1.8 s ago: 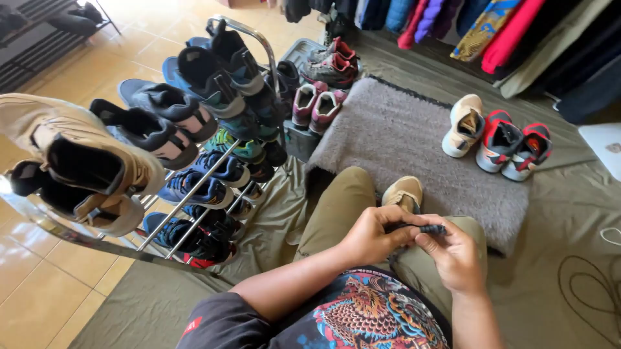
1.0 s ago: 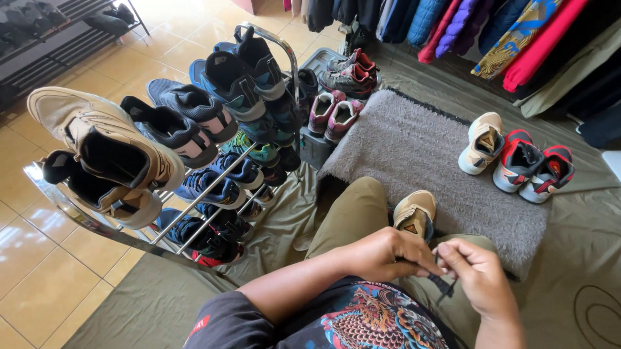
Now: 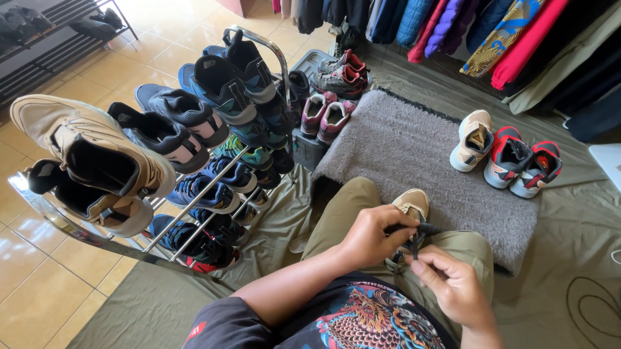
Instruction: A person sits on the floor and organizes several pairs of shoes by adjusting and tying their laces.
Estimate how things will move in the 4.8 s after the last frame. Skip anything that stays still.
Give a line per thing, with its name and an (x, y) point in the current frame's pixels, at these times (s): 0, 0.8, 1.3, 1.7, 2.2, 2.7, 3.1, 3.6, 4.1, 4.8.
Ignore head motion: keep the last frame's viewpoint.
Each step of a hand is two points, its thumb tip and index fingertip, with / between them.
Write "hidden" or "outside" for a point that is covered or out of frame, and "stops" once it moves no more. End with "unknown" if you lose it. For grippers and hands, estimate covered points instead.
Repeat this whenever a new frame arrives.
black shoelace: (419, 233) (362, 162) (445, 233) (437, 233) (433, 212) (442, 254) (443, 225) (435, 238) (403, 191) (445, 223)
left hand: (408, 235)/(413, 225) (348, 172)/(352, 160) (432, 234)/(435, 222) (415, 213)/(425, 222) (417, 214)/(413, 204) (429, 243)/(442, 238) (427, 228)/(429, 216) (416, 230)/(421, 232) (389, 189)/(393, 177) (429, 224)/(431, 214)
right hand: (415, 266)/(409, 270) (504, 260)/(495, 265) (434, 239)/(431, 226) (436, 233)/(431, 228) (424, 240)/(421, 248) (436, 222)/(432, 232) (419, 233)/(421, 214) (451, 230)/(444, 244) (455, 243)/(451, 250) (430, 225)/(428, 217)

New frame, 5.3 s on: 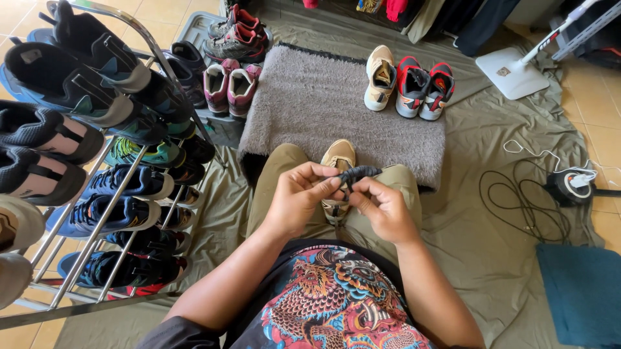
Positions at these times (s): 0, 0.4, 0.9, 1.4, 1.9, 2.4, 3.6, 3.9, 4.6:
black shoelace: (357, 174) (360, 213) (362, 184) (357, 178) (362, 222) (368, 186) (369, 224) (370, 201) (348, 197)
left hand: (339, 180)/(337, 173) (342, 212)/(346, 211) (342, 190)/(345, 180) (340, 186)/(336, 175) (344, 213)/(355, 210) (348, 194)/(349, 183) (348, 221)/(353, 217) (347, 206)/(353, 198) (336, 196)/(341, 195)
right hand: (349, 196)/(350, 199) (369, 181)/(368, 191) (345, 199)/(345, 171) (337, 202)/(337, 210) (366, 179)/(367, 193) (345, 197)/(345, 180) (370, 173)/(367, 184) (340, 202)/(356, 196) (353, 198)/(354, 209)

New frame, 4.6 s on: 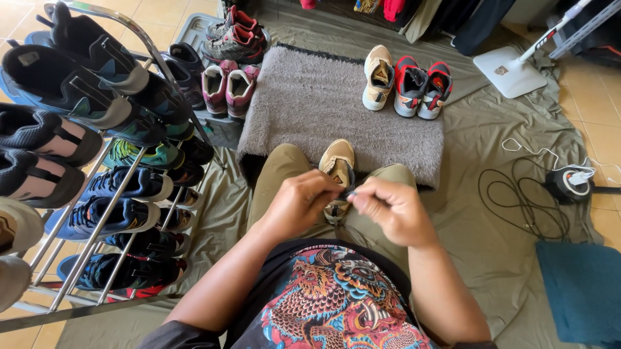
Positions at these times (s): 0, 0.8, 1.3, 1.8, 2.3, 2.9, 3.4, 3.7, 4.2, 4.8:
black shoelace: (347, 195) (357, 179) (340, 172) (359, 183) (352, 171) (368, 215) (360, 172) (361, 169) (360, 167) (353, 174)
left hand: (335, 194)/(340, 193) (336, 183)/(340, 171) (319, 172)/(329, 163) (340, 190)/(347, 178) (328, 180)/(330, 168) (340, 205)/(359, 200) (341, 185)/(342, 166) (344, 188)/(346, 169) (342, 186)/(340, 175) (339, 198)/(335, 188)
right hand: (352, 196)/(353, 206) (342, 200)/(340, 188) (347, 209)/(348, 225) (352, 187)/(353, 188) (340, 202)/(344, 203) (369, 167)/(375, 174) (349, 180)/(364, 185) (351, 179)/(358, 176) (349, 181)/(350, 178) (346, 188)/(342, 188)

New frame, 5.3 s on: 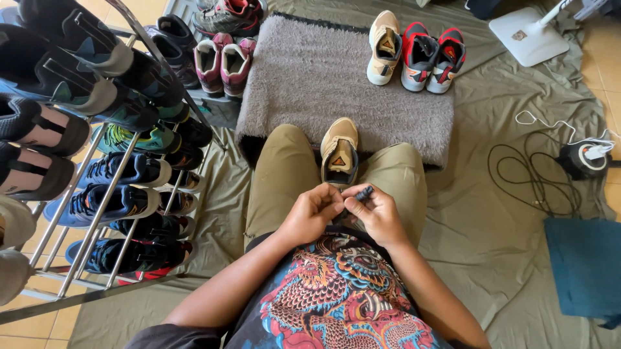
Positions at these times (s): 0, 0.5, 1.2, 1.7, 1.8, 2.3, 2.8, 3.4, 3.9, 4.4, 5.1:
black shoelace: (363, 194) (381, 190) (343, 157) hidden hidden hidden hidden hidden hidden hidden hidden
beige sneaker: (340, 155) (341, 148) (342, 141) (342, 124) (341, 126) (347, 53) (351, 20) (350, 32) stops
blue and black sneaker: (124, 111) (124, 111) (124, 111) (124, 111) (124, 111) (124, 111) (124, 111) (124, 111) (124, 111) (124, 111) (119, 132)
left hand: (341, 206)/(340, 205) (344, 178)/(340, 165) (341, 144)/(339, 144) (336, 134)/(335, 130) (343, 150)/(342, 143) (307, 141)/(302, 127) (307, 144)/(300, 130) (311, 132)/(305, 122) (289, 120)/(286, 110) (144, 104)/(106, 104) (149, 133)/(124, 141)
right hand: (346, 200)/(347, 195) (377, 183)/(378, 184) (344, 162)/(339, 153) (332, 191)/(337, 173) (331, 199)/(339, 183) (352, 129)/(355, 118) (348, 63)/(354, 54) (341, 125)/(346, 105) (343, 146)/(344, 133) (336, 154)/(336, 143) (337, 164)/(336, 154)

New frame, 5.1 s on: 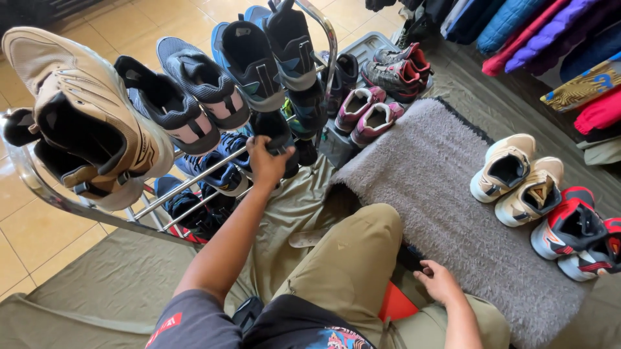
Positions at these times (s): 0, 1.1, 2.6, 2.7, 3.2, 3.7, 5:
blue and black sneaker: (271, 132) (426, 198) (440, 259) (444, 262) stops
blue and black sneaker: (307, 107) (317, 101) (436, 179) stops
left hand: (291, 150)/(270, 144) (349, 134)/(330, 103) (416, 310)/(416, 283) (428, 311)/(427, 282) (442, 269)/(445, 266) (442, 267)/(441, 262) (385, 192)/(363, 165)
right hand: (417, 275)/(422, 264) (432, 205)/(430, 204) (441, 284)/(450, 275) (445, 287)/(454, 279) (466, 283)/(475, 281) (567, 319)/(571, 311) (457, 278)/(456, 271)

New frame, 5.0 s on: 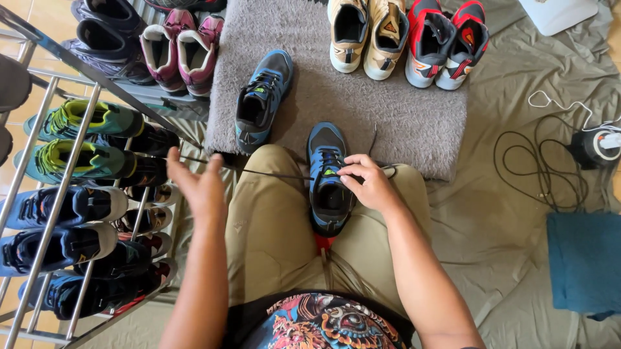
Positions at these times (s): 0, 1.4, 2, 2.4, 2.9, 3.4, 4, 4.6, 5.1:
left hand: (223, 157)/(174, 148) (329, 154)/(326, 152) (351, 184)/(344, 179) (296, 148)/(293, 154) (310, 175)/(284, 157) (316, 196)/(307, 173) (312, 195)/(313, 180) (320, 195)/(316, 174) (319, 191)/(321, 168)
right hand: (344, 180)/(339, 175) (334, 182)/(337, 177) (342, 153)/(340, 155) (333, 177)/(335, 174) (339, 175)/(336, 171) (337, 171)/(333, 158) (343, 172)/(339, 159) (339, 155)/(338, 158) (331, 161)/(333, 163)

